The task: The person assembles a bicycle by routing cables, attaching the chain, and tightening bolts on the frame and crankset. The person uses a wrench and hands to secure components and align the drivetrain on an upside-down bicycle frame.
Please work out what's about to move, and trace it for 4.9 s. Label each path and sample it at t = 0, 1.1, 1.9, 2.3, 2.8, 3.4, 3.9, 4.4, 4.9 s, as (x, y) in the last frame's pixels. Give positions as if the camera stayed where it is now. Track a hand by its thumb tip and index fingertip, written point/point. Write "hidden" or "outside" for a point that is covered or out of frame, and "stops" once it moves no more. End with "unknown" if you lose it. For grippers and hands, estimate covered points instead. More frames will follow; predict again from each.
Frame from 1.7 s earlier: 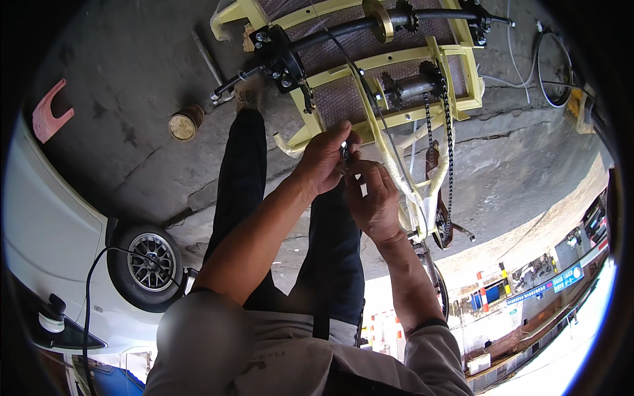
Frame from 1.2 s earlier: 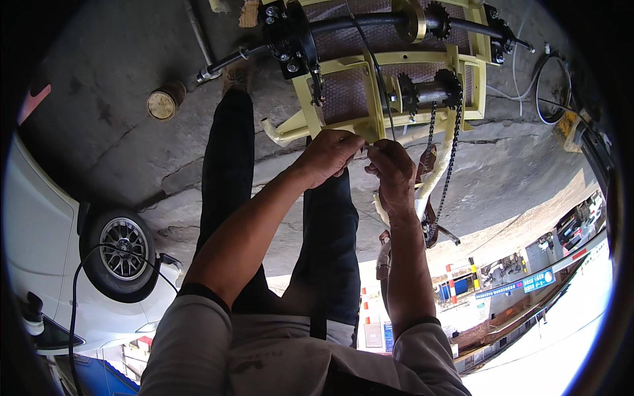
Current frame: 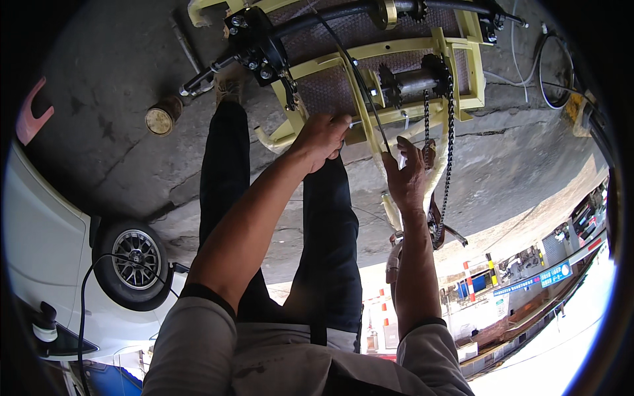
pale yellow bicycle frame with front wheel: (428, 188) (422, 187) (417, 188) (416, 184) (413, 183) (412, 190) (408, 184) (374, 177) (362, 173)
silver bolt: (354, 124) (341, 122) (340, 121) (341, 121) (337, 121) (324, 117) (312, 111) (322, 120) (322, 121)
handful of silver nuts and washers: hidden (327, 138) (325, 143) (328, 145) (325, 139) (310, 134) (297, 123) (305, 133) (303, 133)
left hand: (351, 118)/(345, 131) (341, 112)/(336, 120) (338, 115)/(336, 125) (340, 112)/(336, 127) (340, 109)/(334, 120) (327, 110)/(326, 112) (315, 104)/(313, 112) (323, 111)/(317, 118) (321, 111)/(319, 119)
right hand: (387, 154)/(400, 140) (362, 167)/(377, 176) (360, 168)/(374, 177) (360, 168)/(373, 177) (359, 169)/(372, 177) (358, 171)/(370, 169) (383, 224)/(387, 223) (391, 235)/(407, 223) (386, 228)/(394, 213)

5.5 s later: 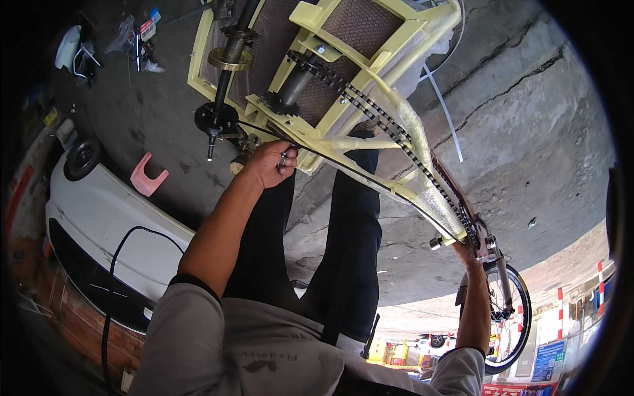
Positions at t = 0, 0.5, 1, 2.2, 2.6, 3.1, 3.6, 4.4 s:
pale yellow bicycle frame with front wheel: (414, 176) (412, 179) (418, 178) (415, 178) (415, 174) (416, 178) (402, 166) (404, 182)
left hand: (290, 138)/(291, 143) (290, 141)/(292, 147) (289, 137)/(293, 144) (312, 138)/(315, 152) (309, 139)/(308, 147) (303, 140)/(304, 144) stops
right hand: (448, 235)/(462, 214) (449, 237)/(460, 219) (450, 237)/(462, 219) (330, 153)/(329, 132) (328, 150)/(326, 133) (324, 158)/(327, 137) (444, 108)/(450, 107) (409, 100)/(409, 127)

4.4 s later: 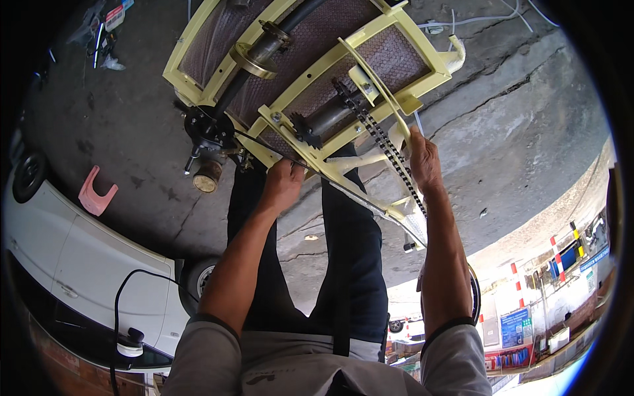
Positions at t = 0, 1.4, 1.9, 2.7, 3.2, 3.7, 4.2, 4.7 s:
pale yellow bicycle frame with front wheel: (404, 198) (395, 209) (397, 205) (401, 203) (404, 199) stops
silver bolt: hidden hidden hidden hidden (296, 194) (248, 238) (301, 244) (301, 254)
handful of silver nuts and washers: hidden hidden hidden hidden hidden (227, 244) (265, 258) (297, 237)
left hand: (302, 162)/(301, 157) (294, 166)/(290, 177) (292, 167)/(289, 176) (301, 165)/(303, 163) (289, 197)/(302, 205) (246, 226)/(253, 239) (280, 240)/(286, 251) (309, 216)/(311, 230)
right hand: (414, 128)/(405, 148) (391, 136)/(393, 156) (391, 131)/(393, 152) (400, 130)/(406, 149) (410, 125)/(414, 144) (254, 253)/(251, 224) (299, 252)/(302, 237) (300, 259)/(302, 248)

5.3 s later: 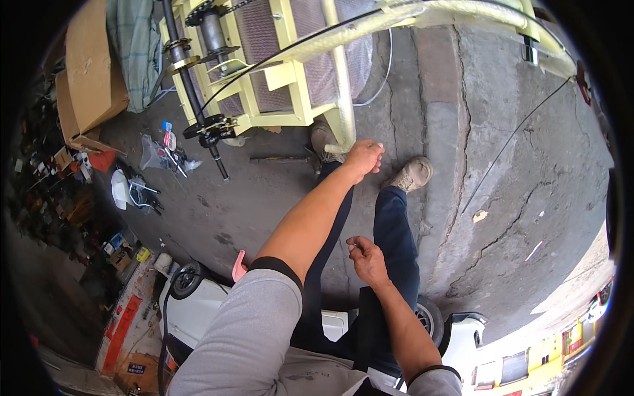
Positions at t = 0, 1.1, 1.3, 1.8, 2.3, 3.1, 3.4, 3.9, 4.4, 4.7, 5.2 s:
pale yellow bicycle frame with front wheel: (416, 10) (416, 10) (416, 10) (416, 10) (404, 57) (405, 81) (405, 84) (401, 90) (405, 92) (408, 90) (416, 87)
silver bolt: (352, 247) (393, 214) (388, 195) (289, 143) (332, 104) (403, 51) (344, 72) (269, 111) (275, 113) hidden hidden
left hand: (380, 142)/(382, 151) (402, 184)/(402, 189) (388, 193)/(398, 194) (282, 142)/(298, 139) (314, 34)/(318, 29) (378, 19)/(370, 30) (382, 23)/(374, 31) (262, 112)/(262, 109) (262, 107)/(265, 105) (261, 101)/(262, 100) (268, 95)/(267, 93)
right hand: (352, 247)/(350, 243) (388, 217)/(394, 208) (376, 206)/(385, 199) (505, 154)/(508, 156) (567, 81)/(556, 90) (562, 88)/(551, 86) (563, 89)/(552, 86) (567, 81)/(556, 78) (575, 87)/(564, 84) (577, 89)/(566, 85) (575, 97)/(564, 95)

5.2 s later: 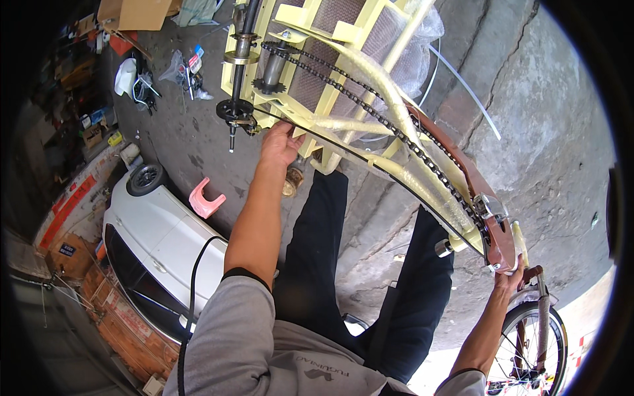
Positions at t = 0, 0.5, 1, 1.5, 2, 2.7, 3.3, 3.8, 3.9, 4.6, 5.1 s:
pale yellow bicycle frame with front wheel: (404, 158) (406, 156) (415, 150) (421, 148) (412, 147) (406, 151) (407, 152) (401, 154) stops
left hand: (290, 118)/(291, 113) (286, 122)/(282, 116) (292, 118)/(291, 115) (291, 115)/(291, 114) (290, 119)/(291, 112) (282, 116)/(284, 109) (286, 108)/(288, 109) (285, 105)/(286, 110) stops
right hand: (521, 254)/(514, 244) (520, 252)/(513, 240) (521, 255)/(517, 243) (523, 255)/(521, 242) (529, 255)/(523, 242) (528, 244)/(519, 232) (530, 249)/(522, 239) (522, 245)/(514, 235) (520, 244)/(513, 234) (521, 250)/(514, 240) (524, 246)/(518, 230)

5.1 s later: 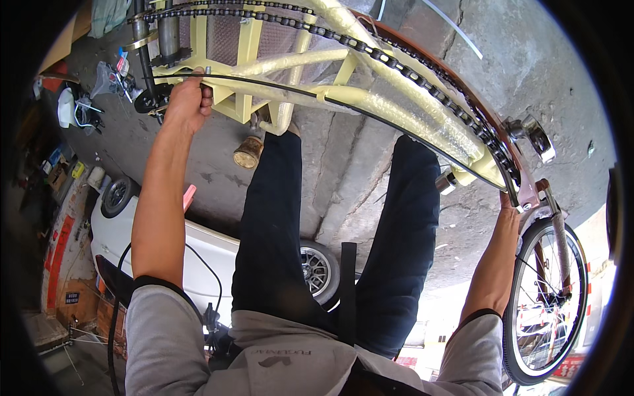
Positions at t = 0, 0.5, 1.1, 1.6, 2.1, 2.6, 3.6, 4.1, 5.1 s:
pale yellow bicycle frame with front wheel: (362, 84) (371, 83) (380, 79) stops
silver bolt: (206, 72) (208, 70) (212, 67) (217, 69) (205, 74) (216, 65) (224, 59) (221, 64) (220, 66)
small silver washer: hidden hidden hidden hidden hidden (347, 157) (225, 52) (221, 63) (220, 68)
left hand: (202, 68)/(205, 82) (205, 67)/(206, 80) (207, 67)/(210, 79) (208, 68)/(216, 79) (196, 67)/(211, 79) (209, 60)/(217, 77) (220, 59)/(229, 80) (217, 59)/(226, 80) (203, 69)/(219, 65)
right hand: (529, 177)/(518, 160) (536, 174)/(522, 152) (486, 176)/(477, 165) (338, 120)/(342, 112) (330, 106)/(331, 99) (345, 157)/(348, 152) (226, 59)/(231, 56) (223, 65)/(223, 65) (344, 120)/(342, 112)

